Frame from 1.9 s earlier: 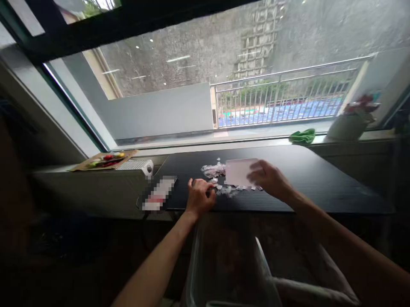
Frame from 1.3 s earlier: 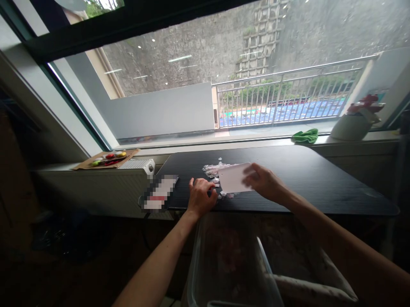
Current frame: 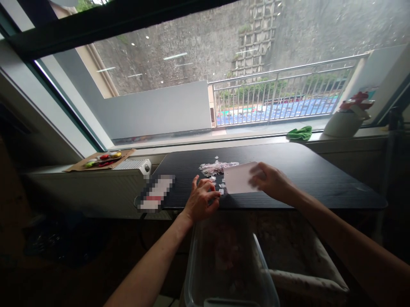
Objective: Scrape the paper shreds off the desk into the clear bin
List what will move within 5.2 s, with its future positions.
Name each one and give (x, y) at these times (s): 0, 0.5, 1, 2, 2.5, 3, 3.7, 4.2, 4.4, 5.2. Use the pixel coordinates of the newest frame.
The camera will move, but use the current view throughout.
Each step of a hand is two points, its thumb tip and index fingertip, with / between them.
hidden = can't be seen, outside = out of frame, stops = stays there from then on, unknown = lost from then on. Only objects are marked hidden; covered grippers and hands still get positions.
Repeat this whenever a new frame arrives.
white plastic scraper: (241, 178) (239, 176) (244, 175) (273, 178) (283, 186) (284, 186) (276, 185) (251, 179) (249, 182) (285, 179)
left hand: (218, 199)/(222, 197) (218, 198)/(222, 197) (219, 199)/(223, 195) (228, 208)/(235, 200) (229, 203)/(235, 198) (251, 211)/(255, 209) (231, 199)/(237, 196) (207, 190)/(211, 188) (206, 190)/(210, 188) (228, 199)/(232, 198)
right hand: (254, 178)/(251, 174) (254, 176)/(248, 172) (258, 176)/(253, 172) (287, 179)/(283, 176) (296, 187)/(292, 180) (293, 188)/(289, 183) (286, 186)/(285, 179) (259, 182)/(258, 177) (257, 184)/(256, 179) (298, 182)/(295, 177)

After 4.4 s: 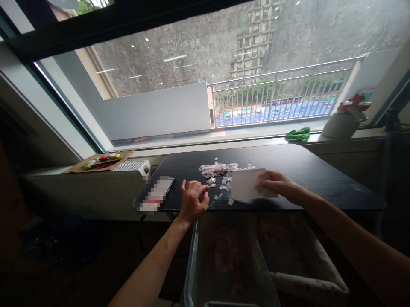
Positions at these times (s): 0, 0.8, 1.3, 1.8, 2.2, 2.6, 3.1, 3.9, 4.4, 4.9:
white plastic scraper: (249, 184) (285, 181) (281, 189) (264, 183) (239, 187) (240, 187) stops
left hand: (206, 193)/(210, 190) (228, 202)/(232, 200) (254, 216)/(263, 211) (206, 187)/(211, 186) (201, 189)/(205, 187) stops
right hand: (257, 186)/(256, 181) (297, 184)/(295, 178) (293, 190)/(288, 186) (275, 186)/(274, 179) (250, 187)/(247, 181) (250, 188)/(247, 184) (245, 192)/(243, 186) stops

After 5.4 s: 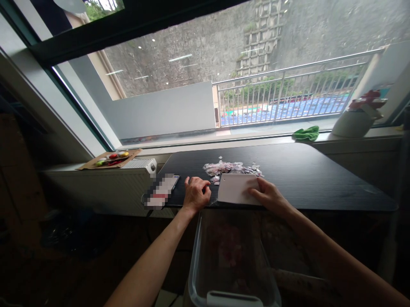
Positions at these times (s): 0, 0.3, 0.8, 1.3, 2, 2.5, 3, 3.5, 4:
white plastic scraper: (238, 188) (237, 190) (264, 177) (254, 177) (259, 175) (270, 177) (297, 180) (290, 190) (273, 180)
left hand: (206, 188)/(211, 187) (206, 188)/(211, 187) (207, 188)/(210, 187) (207, 188)/(210, 187) (207, 188)/(210, 187) (237, 197)/(242, 193) (245, 202)/(248, 196) (252, 210)/(249, 198) (251, 210)/(251, 199)
right hand: (248, 191)/(246, 185) (247, 192)/(245, 186) (271, 177)/(272, 174) (265, 183)/(261, 177) (270, 182)/(267, 175) (279, 183)/(278, 176) (307, 184)/(308, 180) (301, 193)/(300, 186) (283, 182)/(281, 175)

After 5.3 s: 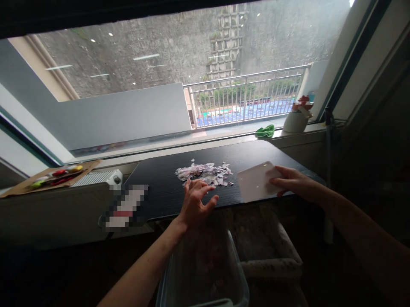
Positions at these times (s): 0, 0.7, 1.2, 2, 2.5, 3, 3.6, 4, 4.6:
white plastic scraper: (257, 182) (217, 179) (216, 175) (219, 182) (216, 187) (216, 190) (220, 180) (215, 178) (219, 178)
left hand: (215, 196)/(215, 190) (165, 173)/(167, 171) (165, 173)/(166, 171) (166, 174)/(167, 171) (184, 193)/(186, 191) (185, 194)/(188, 193) stops
right hand: (268, 182)/(264, 174) (224, 181)/(224, 175) (223, 179)/(222, 174) (224, 185)/(225, 179) (222, 188)/(223, 182) (223, 190)/(222, 185) (227, 182)/(228, 177) (222, 181)/(223, 176) (227, 182)/(226, 176)

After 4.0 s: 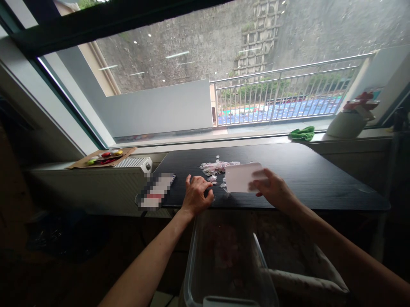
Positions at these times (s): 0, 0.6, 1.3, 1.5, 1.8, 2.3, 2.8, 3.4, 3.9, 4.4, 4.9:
white plastic scraper: (243, 177) (249, 177) (261, 183) (257, 186) (253, 190) (254, 190) (248, 178) (248, 186) (249, 188) (247, 188) (257, 175)
left hand: (210, 190)/(212, 188) (211, 191)/(213, 189) (220, 199)/(221, 196) (228, 207)/(226, 200) (228, 208)/(226, 200) (228, 211)/(227, 205) (219, 201)/(222, 204) (220, 202)/(222, 205) (219, 203)/(222, 205) (219, 203)/(222, 205) (217, 197)/(220, 199)
right hand: (252, 182)/(252, 176) (258, 183)/(256, 177) (271, 188)/(274, 188) (267, 192)/(272, 193) (264, 195)/(268, 197) (265, 195)/(266, 194) (257, 184)/(258, 182) (258, 190)/(260, 189) (258, 193)/(260, 190) (257, 193)/(259, 190) (264, 181)/(267, 180)

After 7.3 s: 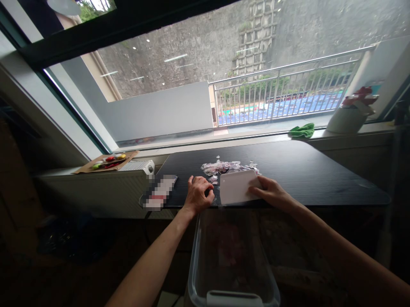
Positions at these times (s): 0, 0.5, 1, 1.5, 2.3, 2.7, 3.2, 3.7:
white plastic scraper: (238, 187) (240, 185) (243, 176) (236, 177) (234, 187) (238, 184) (238, 183) (235, 175)
right hand: (249, 190)/(250, 188) (250, 189)/(249, 184) (251, 181)/(251, 177) (245, 181)/(245, 177) (243, 189)/(246, 187) (248, 185)/(248, 183) (249, 184)/(248, 181) (244, 178)/(245, 177)

